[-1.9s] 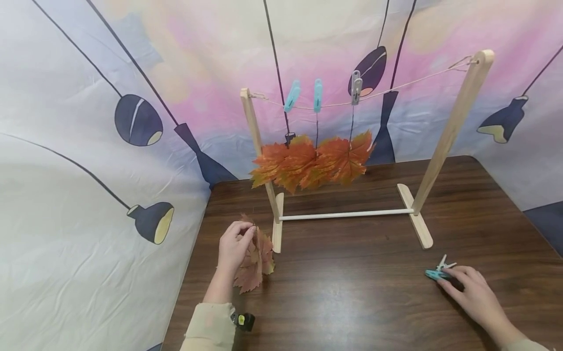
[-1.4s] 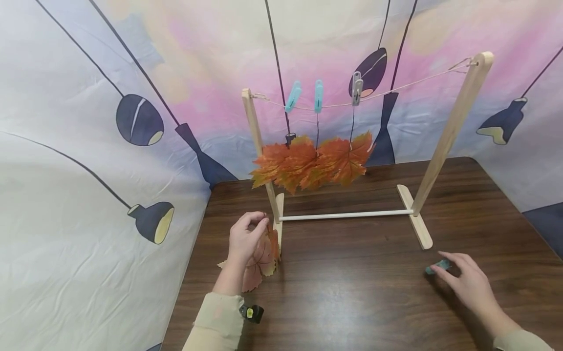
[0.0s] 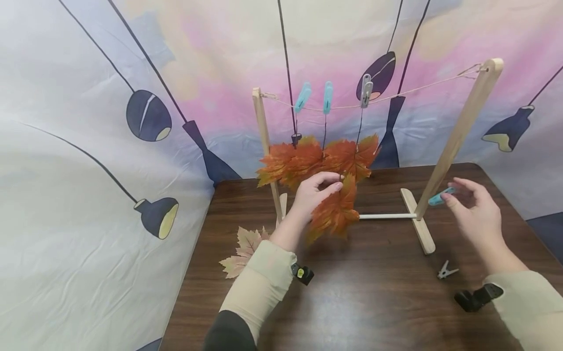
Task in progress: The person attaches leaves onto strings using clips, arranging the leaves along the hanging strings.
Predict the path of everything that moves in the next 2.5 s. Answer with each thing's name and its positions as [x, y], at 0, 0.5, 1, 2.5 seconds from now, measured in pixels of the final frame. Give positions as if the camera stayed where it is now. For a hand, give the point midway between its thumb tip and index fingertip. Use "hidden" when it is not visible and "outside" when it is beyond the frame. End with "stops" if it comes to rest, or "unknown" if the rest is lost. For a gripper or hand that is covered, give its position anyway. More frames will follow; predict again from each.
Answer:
orange maple leaf: [336, 211] [349, 199] [362, 192] [382, 172]
turquoise clothespin: [442, 197] [448, 158] [450, 126] [428, 79]
left hand: [336, 182] [355, 172] [368, 164] [391, 135]
right hand: [444, 186] [451, 145] [458, 106] [436, 49]

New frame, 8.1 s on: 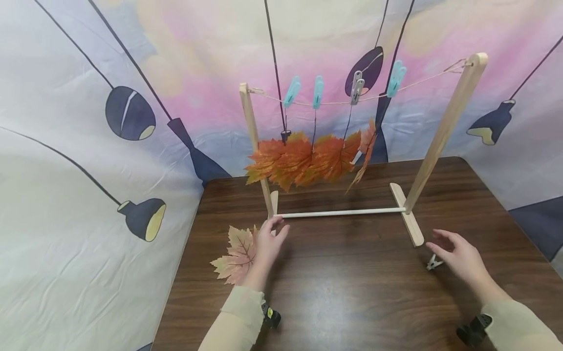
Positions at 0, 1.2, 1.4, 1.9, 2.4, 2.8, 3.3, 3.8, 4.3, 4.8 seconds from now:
orange maple leaf with pale back: [238, 255] [240, 252] [240, 252] [240, 253] [242, 256] [244, 257] [243, 262] [240, 271] [252, 284] [265, 286]
left hand: [278, 223] [250, 253] [248, 258] [245, 264] [255, 277] [257, 280] [261, 276] [263, 271] [262, 258] [262, 249]
right hand: [427, 238] [434, 260] [435, 260] [433, 259] [430, 258] [428, 260] [428, 262] [429, 263] [429, 256] [429, 246]

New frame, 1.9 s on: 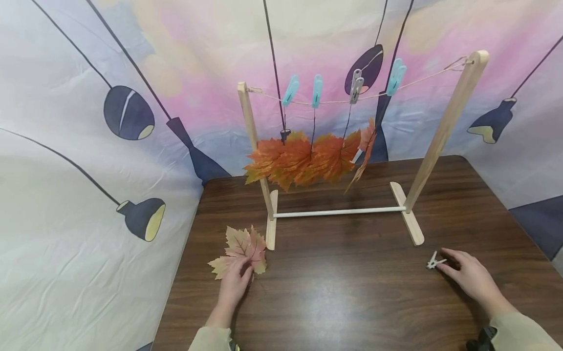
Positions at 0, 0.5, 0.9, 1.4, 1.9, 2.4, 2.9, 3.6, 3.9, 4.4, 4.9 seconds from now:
orange maple leaf with pale back: [239, 253] [242, 256] [243, 256] [242, 261] [240, 271] [252, 284] [264, 285] [266, 281] [272, 268] [287, 257] [309, 240]
gray clothespin: [435, 260] [432, 260] [430, 261] [431, 261] [430, 261] [433, 256] [433, 251] [439, 240] [440, 233] [443, 221] [443, 215]
left hand: [244, 264] [255, 277] [257, 279] [261, 276] [262, 271] [261, 258] [261, 249] [261, 240] [265, 235] [283, 224] [307, 221]
right hand: [433, 259] [430, 257] [428, 260] [428, 261] [429, 263] [429, 255] [429, 246] [434, 228] [437, 220] [441, 209] [443, 200]

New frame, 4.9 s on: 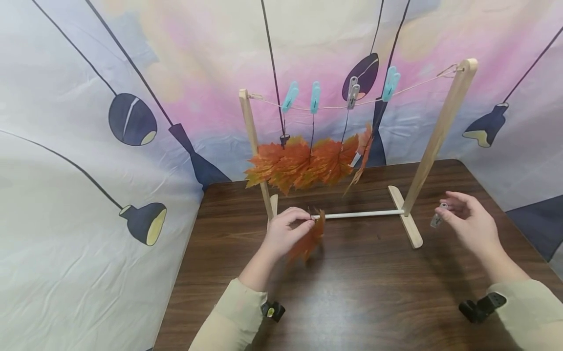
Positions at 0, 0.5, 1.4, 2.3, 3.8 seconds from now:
orange maple leaf with pale back: [309, 240] [326, 232] [363, 242] [382, 219] [389, 170]
gray clothespin: [439, 215] [438, 205] [443, 188] [448, 170] [469, 90]
left hand: [307, 222] [323, 204] [368, 192] [400, 193] [392, 131]
right hand: [439, 201] [437, 190] [443, 170] [449, 151] [476, 60]

